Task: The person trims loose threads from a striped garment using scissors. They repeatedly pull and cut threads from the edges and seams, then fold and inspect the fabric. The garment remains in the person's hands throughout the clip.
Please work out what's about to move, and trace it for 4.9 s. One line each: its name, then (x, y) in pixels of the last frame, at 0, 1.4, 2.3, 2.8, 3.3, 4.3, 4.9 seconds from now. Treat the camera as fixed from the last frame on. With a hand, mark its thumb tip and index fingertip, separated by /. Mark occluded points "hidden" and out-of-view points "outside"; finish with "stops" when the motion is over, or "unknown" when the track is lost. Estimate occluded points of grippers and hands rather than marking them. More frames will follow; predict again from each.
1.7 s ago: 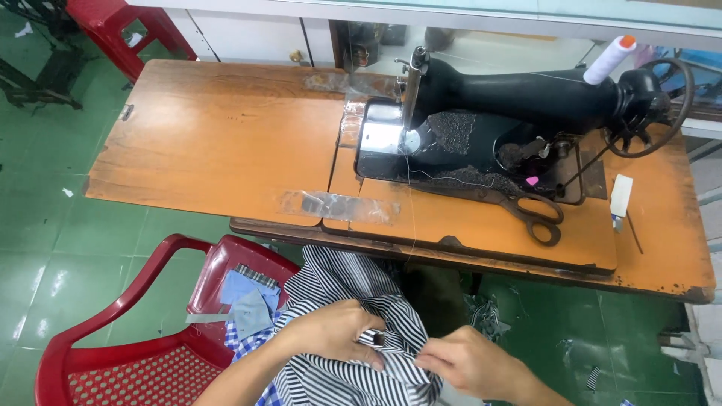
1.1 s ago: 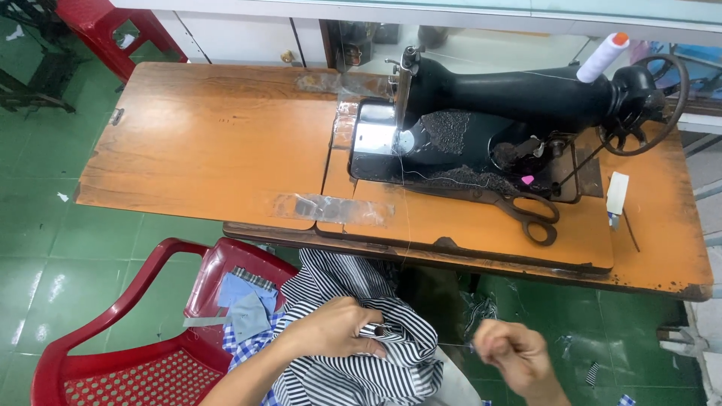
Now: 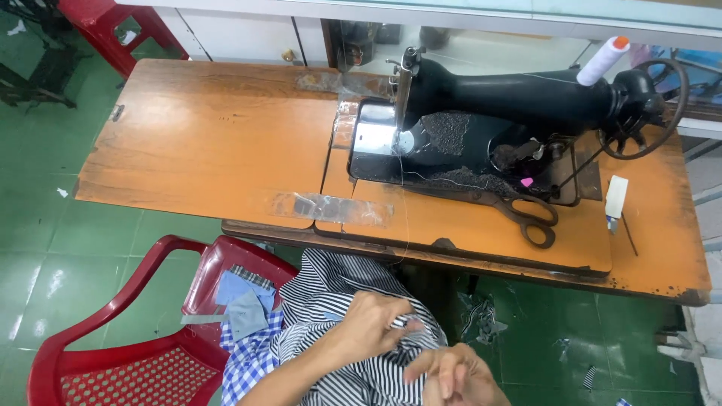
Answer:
black-and-white striped shirt: (357, 333) (355, 338) (373, 337) (365, 336) (366, 335) (357, 333) (361, 331)
left hand: (424, 324)/(398, 328) (387, 328)/(383, 341) (311, 305)/(308, 313) (263, 297)/(266, 296) (265, 316)/(273, 304) (252, 302)/(258, 293) (243, 305)/(246, 310)
right hand: (457, 366)/(441, 390) (412, 350)/(421, 313) (470, 345)/(474, 342) (468, 351)/(471, 343) (476, 343)/(486, 346) (476, 349)/(479, 363) (498, 340)/(502, 334)

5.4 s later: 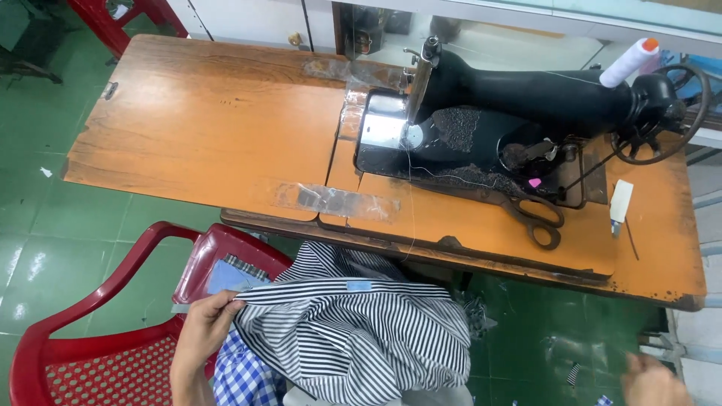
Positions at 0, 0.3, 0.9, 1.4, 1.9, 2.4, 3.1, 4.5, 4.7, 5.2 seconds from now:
black-and-white striped shirt: (357, 329) (362, 333) (366, 332) (375, 325) (379, 319) (369, 323) (381, 317) (372, 316) (378, 313) (378, 305)
thin metal pick tool: (631, 237) (631, 237) (631, 237) (631, 237) (631, 237) (631, 237) (631, 237) (472, 275) (396, 318) (365, 304)
left hand: (243, 305)/(248, 304) (267, 331)/(275, 324) (290, 272)/(275, 293) (304, 258)/(293, 275) (357, 289)/(363, 294) (347, 347)/(378, 329) (331, 307)/(338, 301) (345, 294)/(340, 283) (347, 299)/(343, 291) (361, 305)/(362, 307)
right hand: (631, 359)/(635, 373) (487, 316)/(483, 293) (426, 277)/(418, 278) (450, 266)/(444, 265) (440, 304)/(436, 306) (378, 337)/(371, 324) (598, 315)/(582, 304) (471, 285)/(461, 272) (396, 325)/(390, 318) (367, 324)/(362, 297)

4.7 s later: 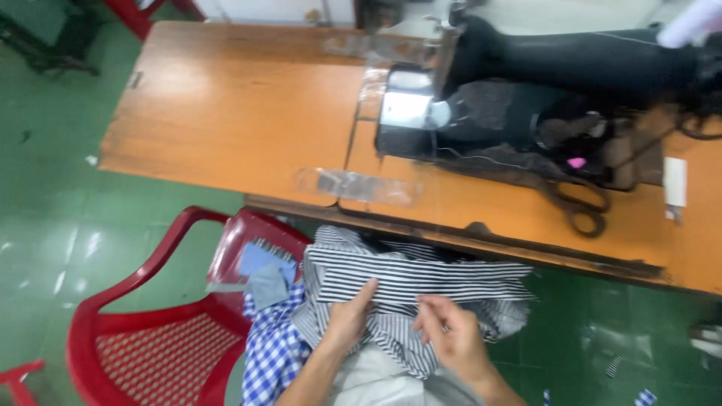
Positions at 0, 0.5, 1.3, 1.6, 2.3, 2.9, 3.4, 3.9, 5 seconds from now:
black-and-white striped shirt: (404, 298) (404, 291) (400, 292) (403, 295) (399, 296) (396, 298) (364, 282) (375, 288) (380, 292)
thin metal pick tool: (422, 304) (390, 289) (407, 279) hidden hidden hidden hidden hidden (512, 314)
left hand: (372, 283)/(369, 275) (386, 289)/(387, 292) (391, 288)/(393, 272) (382, 283)/(384, 277) (344, 274)/(337, 259) (385, 287)/(382, 270) (308, 257)/(308, 251) (368, 276)/(369, 281) (458, 335)/(457, 335)
right hand: (423, 311)/(416, 303) (392, 309)/(387, 282) (401, 288)/(408, 269) (412, 293)/(407, 298) (420, 294)/(419, 291) (418, 295)/(415, 307) (487, 300)/(477, 301) (448, 339)/(441, 352) (491, 301)/(484, 306)

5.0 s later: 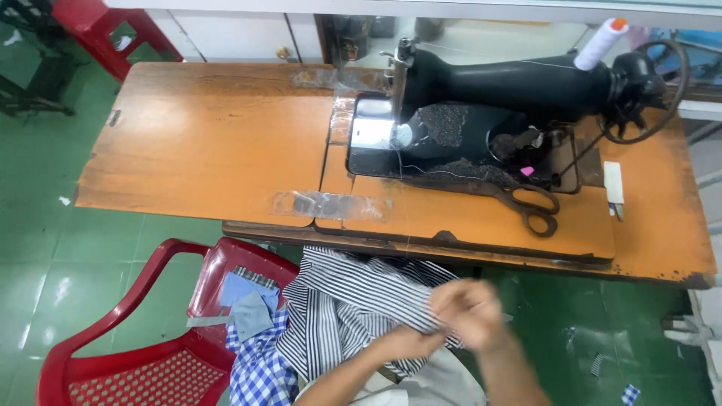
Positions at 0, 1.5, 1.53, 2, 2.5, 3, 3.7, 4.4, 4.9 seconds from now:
black-and-white striped shirt: (361, 307) (377, 308) (376, 309) (371, 309) (367, 309) (373, 306) (369, 307) (374, 309) (377, 309)
thin metal pick tool: (476, 308) (624, 199) stops
left hand: (439, 341)/(438, 342) (437, 315)/(443, 293) (437, 317)/(444, 296) (434, 329)/(441, 307) (436, 340)/(445, 318) (407, 321)/(402, 327) (415, 331)/(425, 319) (403, 332)/(400, 303) (413, 327)/(415, 304)
right hand: (460, 300)/(454, 306) (447, 316)/(448, 289) (445, 315)/(444, 290) (432, 316)/(429, 309) (440, 316)/(434, 294) (457, 304)/(455, 298) (447, 302)/(445, 299) (441, 293)/(437, 296) (424, 292)/(419, 286)

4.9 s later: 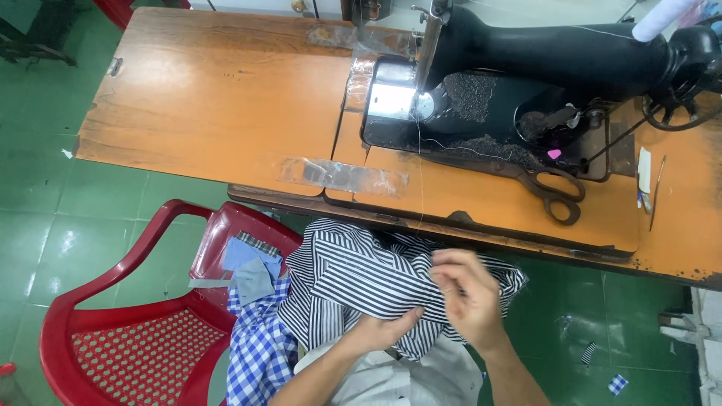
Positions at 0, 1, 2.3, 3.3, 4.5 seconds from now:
black-and-white striped shirt: (386, 289) (382, 289) (386, 290) (401, 303) (438, 308)
left hand: (421, 310)/(425, 287) (398, 294)/(399, 281) (341, 263)/(335, 231) (398, 280)/(384, 292) (469, 297)/(467, 273)
right hand: (438, 276)/(433, 269) (395, 289)/(397, 268) (436, 297)/(432, 297) (447, 304)/(437, 302) (526, 326)/(511, 321)

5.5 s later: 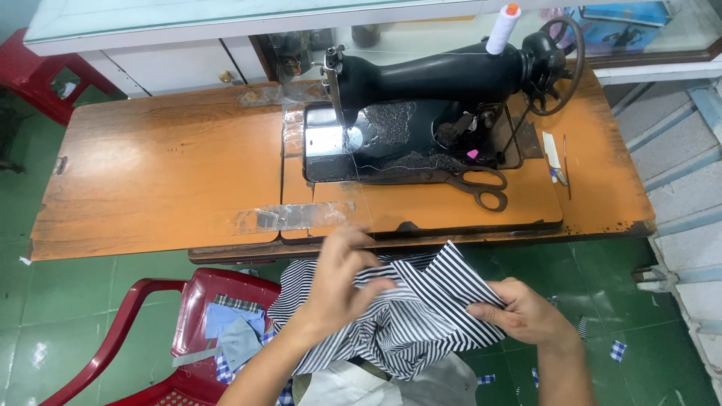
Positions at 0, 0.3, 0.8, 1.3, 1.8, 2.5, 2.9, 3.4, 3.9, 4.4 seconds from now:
black-and-white striped shirt: (389, 316) (387, 316) (384, 317) (367, 308) (356, 313) (335, 322) (344, 321) (343, 317) (365, 307) (375, 301)
large rusty scissors: (457, 180) (457, 180) (457, 180) (457, 180) (457, 180) (457, 180) (457, 180) (457, 180) (463, 181) (462, 199)
left hand: (393, 285)/(376, 264) (405, 285)/(392, 275) (372, 265)/(371, 265) (293, 267)/(293, 261) (362, 313)/(355, 262) (374, 287)/(365, 297) (374, 301)/(351, 320) (352, 299)/(327, 317) (359, 293)/(335, 309) (371, 285)/(360, 300)
right hand: (470, 312)/(478, 318) (469, 313)/(477, 319) (468, 316)/(468, 319) (457, 325)/(462, 318) (415, 300)/(398, 275) (380, 301)/(382, 270) (425, 262)/(415, 263) (454, 242)/(446, 261) (498, 205)/(469, 174) (481, 229)/(471, 202)

